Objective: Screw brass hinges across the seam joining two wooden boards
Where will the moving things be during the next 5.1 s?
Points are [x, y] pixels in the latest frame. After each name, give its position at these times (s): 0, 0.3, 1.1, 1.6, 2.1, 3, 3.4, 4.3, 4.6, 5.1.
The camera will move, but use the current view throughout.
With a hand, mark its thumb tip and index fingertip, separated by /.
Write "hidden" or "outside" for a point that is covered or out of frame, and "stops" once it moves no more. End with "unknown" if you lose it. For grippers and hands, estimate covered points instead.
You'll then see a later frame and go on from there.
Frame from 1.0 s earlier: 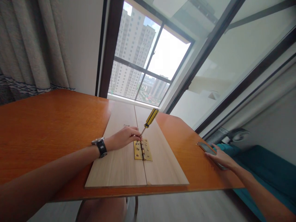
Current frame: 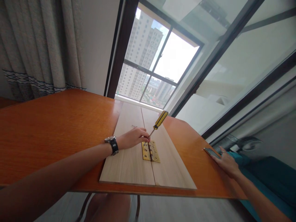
yellow and black screwdriver: [158, 123] [157, 123] [158, 123] [157, 123] [156, 125] [141, 123] [140, 121] [137, 120] [142, 119] [140, 120]
smartphone: [215, 155] [222, 154] stops
left hand: [150, 140]/[150, 144] [150, 140]/[149, 144] [149, 140]/[150, 144] [149, 140]/[149, 145] [148, 141]/[148, 146] [137, 141]/[134, 147] [137, 141]/[136, 147] [134, 142]/[133, 145] [139, 142]/[135, 145] [138, 141]/[135, 146]
right hand: [209, 150]/[216, 146] [181, 117]/[171, 113] [158, 125]/[156, 120] [160, 121]/[156, 118] [157, 129]/[157, 124] [149, 129]/[150, 122] [144, 113]/[143, 99] [140, 119]/[133, 121] [141, 123]/[137, 121] [144, 120]/[134, 124]

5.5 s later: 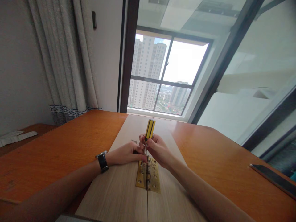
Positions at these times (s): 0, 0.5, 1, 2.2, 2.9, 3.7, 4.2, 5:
right hand: [148, 140]/[141, 141] [148, 137]/[140, 140] [147, 141]/[143, 140] [149, 137]/[138, 139] [149, 141]/[141, 140] [148, 140]/[141, 141] [147, 145]/[141, 146] [143, 145]/[141, 142]

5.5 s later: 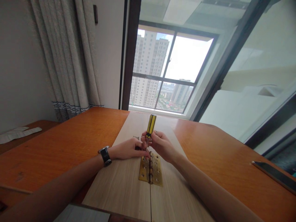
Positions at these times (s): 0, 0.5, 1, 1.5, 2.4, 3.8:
right hand: [151, 134]/[143, 137] [145, 145]/[143, 138] [151, 138]/[143, 138] [152, 137]/[145, 137] [153, 133]/[143, 136] [150, 141]/[145, 138]

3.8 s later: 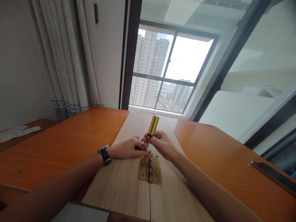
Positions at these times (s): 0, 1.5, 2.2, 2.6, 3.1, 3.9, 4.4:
right hand: [150, 140]/[145, 137] [153, 135]/[143, 135] [150, 143]/[144, 141] [149, 140]/[146, 138] [153, 135]/[146, 128] [152, 131]/[150, 113] [154, 126]/[149, 127]

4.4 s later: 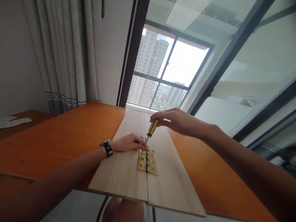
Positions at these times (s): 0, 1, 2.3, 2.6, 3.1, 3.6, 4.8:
right hand: [155, 123]/[150, 124] [145, 130]/[152, 127] [153, 130]/[146, 130] [145, 130]/[148, 130] [148, 131]/[145, 129] [151, 130]/[147, 131] [148, 129]/[141, 127]

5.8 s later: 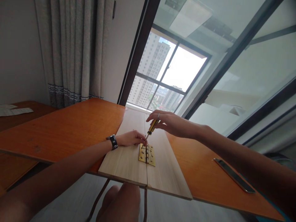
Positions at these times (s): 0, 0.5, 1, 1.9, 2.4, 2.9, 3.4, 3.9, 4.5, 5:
right hand: [154, 126]/[147, 124] [150, 125]/[151, 125] [154, 128]/[153, 129] [153, 127]/[151, 126] [150, 126]/[157, 126] [154, 127]/[151, 128] [148, 125]/[156, 125] [155, 130]/[155, 130] [149, 131]/[149, 131] [150, 134]/[150, 131]

